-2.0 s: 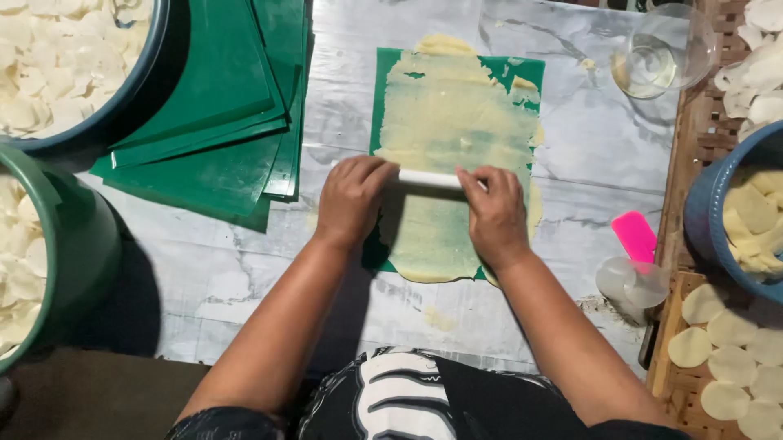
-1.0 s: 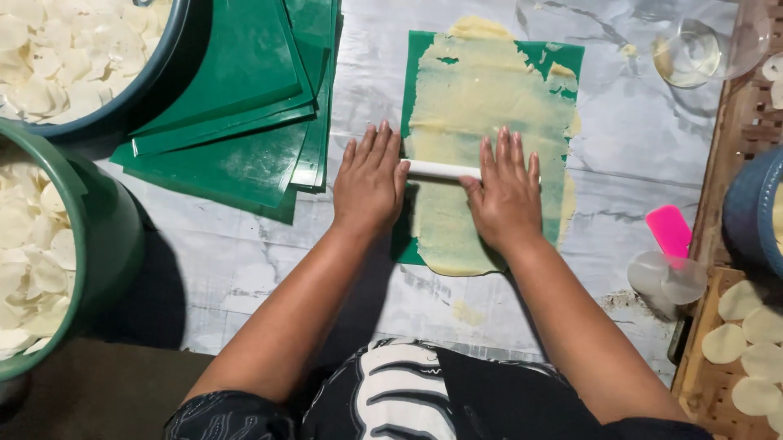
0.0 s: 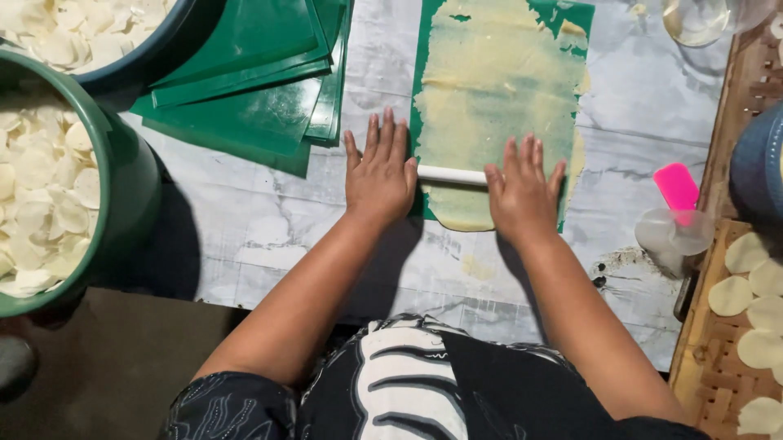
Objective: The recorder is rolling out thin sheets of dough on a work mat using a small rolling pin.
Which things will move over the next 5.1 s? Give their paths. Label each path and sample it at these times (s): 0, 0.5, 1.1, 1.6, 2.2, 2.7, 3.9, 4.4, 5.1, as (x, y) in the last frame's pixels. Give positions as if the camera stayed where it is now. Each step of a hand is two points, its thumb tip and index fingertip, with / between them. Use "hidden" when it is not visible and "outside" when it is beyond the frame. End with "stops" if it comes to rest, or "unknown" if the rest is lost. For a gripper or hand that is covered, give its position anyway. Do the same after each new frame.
white rolling pin: (451, 176) (450, 198) (470, 226) (515, 145) (527, 89) (519, 149) (513, 151) (516, 106) (541, 61)
oblong dough scrap: hidden hidden hidden hidden hidden hidden (599, 49) (573, 47) (573, 47)
left hand: (415, 161)/(403, 121) (411, 164)/(402, 122) (421, 216)/(432, 204) (487, 141)/(469, 101) (506, 17)/outside (474, 144)/(478, 117) (471, 150)/(479, 127) (495, 105)/(496, 87) (520, 60)/(541, 44)
right hand: (485, 169)/(510, 142) (488, 175)/(500, 138) (520, 241)/(518, 225) (537, 158)/(578, 119) (571, 27)/outside (647, 153)/(640, 140) (599, 56)/(600, 45) (551, 151)/(551, 108) (568, 61)/(597, 25)

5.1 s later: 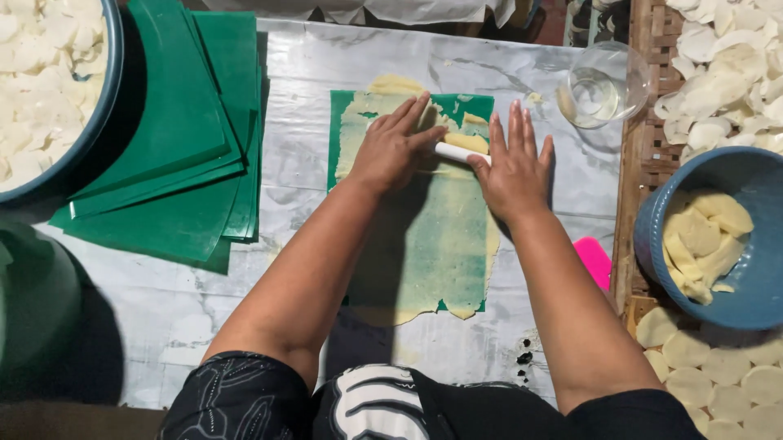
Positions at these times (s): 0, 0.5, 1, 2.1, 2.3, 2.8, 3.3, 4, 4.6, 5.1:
white rolling pin: (448, 150) (461, 133) (463, 126) (444, 142) (444, 144) (451, 137) (450, 117) (448, 147) (441, 141) (438, 129)
left hand: (429, 148)/(446, 134) (436, 130)/(447, 116) (443, 120)/(448, 109) (435, 144)/(444, 126) (439, 149)/(448, 122) (435, 117)/(426, 80) (423, 79)/(414, 43) (426, 143)/(433, 131) (414, 121)/(402, 84) (412, 94)/(399, 54)
right hand: (468, 154)/(494, 117) (503, 160)/(502, 127) (496, 143)/(503, 118) (497, 170)/(493, 140) (483, 163)/(501, 128) (478, 133)/(506, 100) (479, 86)/(500, 58) (488, 165)/(485, 140) (469, 135)/(485, 97) (459, 107)/(485, 70)

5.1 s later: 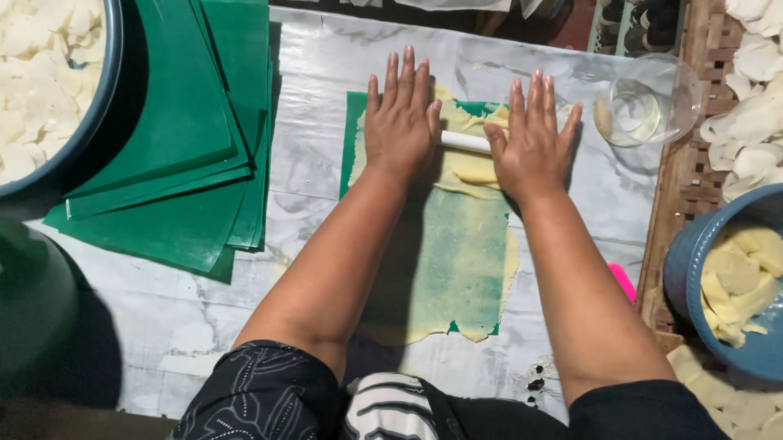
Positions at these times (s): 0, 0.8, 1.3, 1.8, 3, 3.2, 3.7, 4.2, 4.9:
white rolling pin: (461, 142) (465, 117) (458, 145) (464, 108) (463, 140) (458, 140) (449, 137) (457, 139) (462, 124)
small crumpled dough scrap: hidden hidden hidden hidden (437, 92) (434, 92) (434, 86) (412, 37) hidden
left hand: (436, 102)/(424, 58) (436, 56)/(419, 10) (426, 124)/(417, 81) (433, 46)/(415, 2) (414, 83)/(425, 85) (422, 81)/(423, 68) (428, 90)/(426, 68) (391, 26)/(404, 17) (480, 81)/(483, 54)
right hand: (487, 121)/(517, 80) (492, 60)/(524, 17) (482, 137)/(520, 93) (491, 45)/(527, 4) (496, 160)/(491, 138) (498, 161)/(491, 140) (498, 163)/(492, 140) (497, 161)/(492, 140) (531, 160)/(523, 129)

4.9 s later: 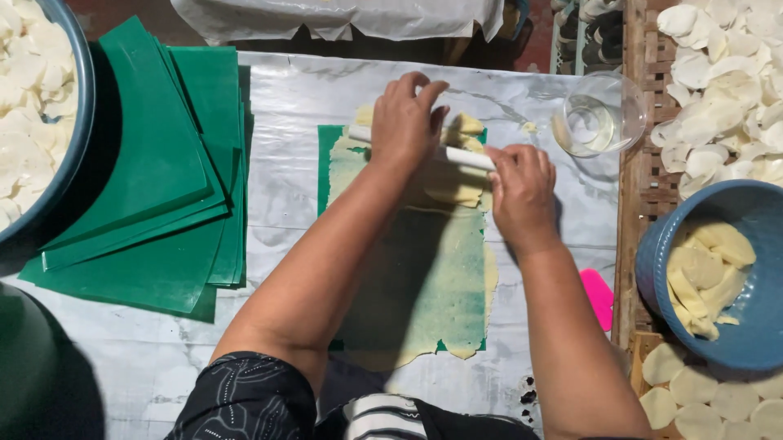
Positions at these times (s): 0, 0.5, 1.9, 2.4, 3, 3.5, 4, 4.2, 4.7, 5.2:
white rolling pin: (431, 149) (437, 132) (428, 166) (437, 126) (432, 173) (432, 173) (429, 171) (434, 153) (433, 164) (433, 195)
left hand: (443, 108)/(443, 83) (419, 108)/(410, 78) (413, 163)/(399, 130) (413, 74)/(392, 34) (412, 167)/(407, 152) (402, 148)/(386, 113) (407, 163)/(389, 127) (403, 114)/(388, 79) (413, 150)/(401, 110) (412, 204)/(411, 186)
right hand: (498, 178)/(487, 150) (473, 130)/(494, 98) (468, 178)/(497, 144) (466, 81)/(493, 40) (483, 196)/(479, 169) (470, 163)/(493, 131) (463, 165)/(488, 134) (466, 117)/(489, 85) (459, 155)/(475, 117) (479, 213)/(473, 181)

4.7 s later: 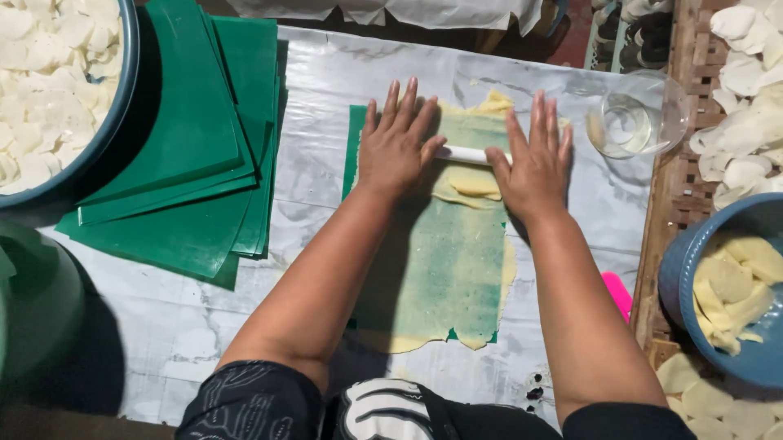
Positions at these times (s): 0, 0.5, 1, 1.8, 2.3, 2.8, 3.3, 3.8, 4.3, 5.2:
white rolling pin: (461, 154) (457, 185) (460, 171) (464, 163) (449, 204) (459, 146) (454, 166) (458, 194) (446, 224) (454, 205)
left hand: (442, 138)/(434, 96) (436, 192)/(437, 174) (435, 135)/(426, 102) (430, 106)/(418, 64) (417, 196)/(405, 157) (423, 80)/(403, 43) (414, 127)/(402, 81) (411, 148)/(389, 111) (410, 200)/(400, 162) (410, 156)/(394, 114)
right hand: (489, 146)/(508, 109) (502, 207)/(500, 175) (491, 146)/(521, 118) (498, 120)/(527, 80) (486, 211)/(513, 173) (493, 80)/(519, 39) (486, 131)/(504, 91) (506, 148)/(526, 120) (482, 216)/(506, 182) (494, 158)/(523, 125)

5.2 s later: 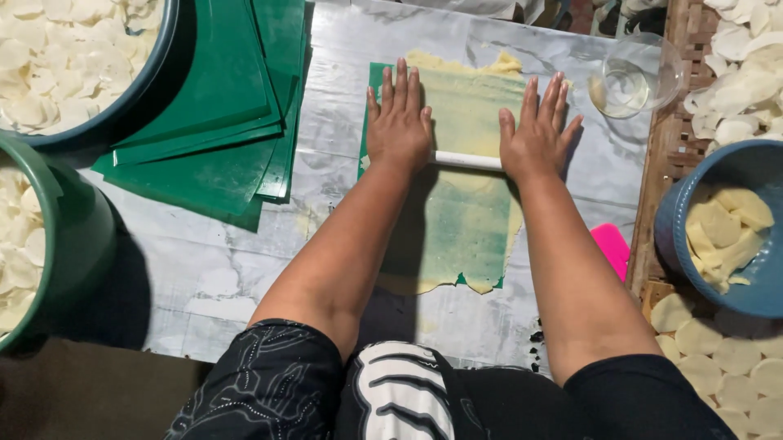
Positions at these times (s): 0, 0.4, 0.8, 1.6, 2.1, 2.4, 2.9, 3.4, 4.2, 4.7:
white rolling pin: (466, 160) (456, 200) (462, 205) (460, 237) (453, 265) (451, 282) (459, 258) (467, 162) (457, 202) (461, 210)
left hand: (426, 111)/(413, 71) (420, 191)/(411, 154) (431, 153)/(419, 114) (426, 189)/(410, 151) (416, 245)/(408, 208) (412, 282)/(407, 246) (408, 251)/(416, 241) (413, 156)/(422, 148) (420, 182)/(413, 141) (430, 155)/(416, 115)
right hand: (505, 113)/(533, 83) (497, 199)/(514, 166) (500, 164)/(525, 131) (498, 202)/(512, 168) (494, 261)/(501, 225) (492, 293)/(503, 261) (519, 272)/(513, 252) (529, 176)/(520, 146) (494, 194)/(511, 153) (496, 166)/(518, 130)

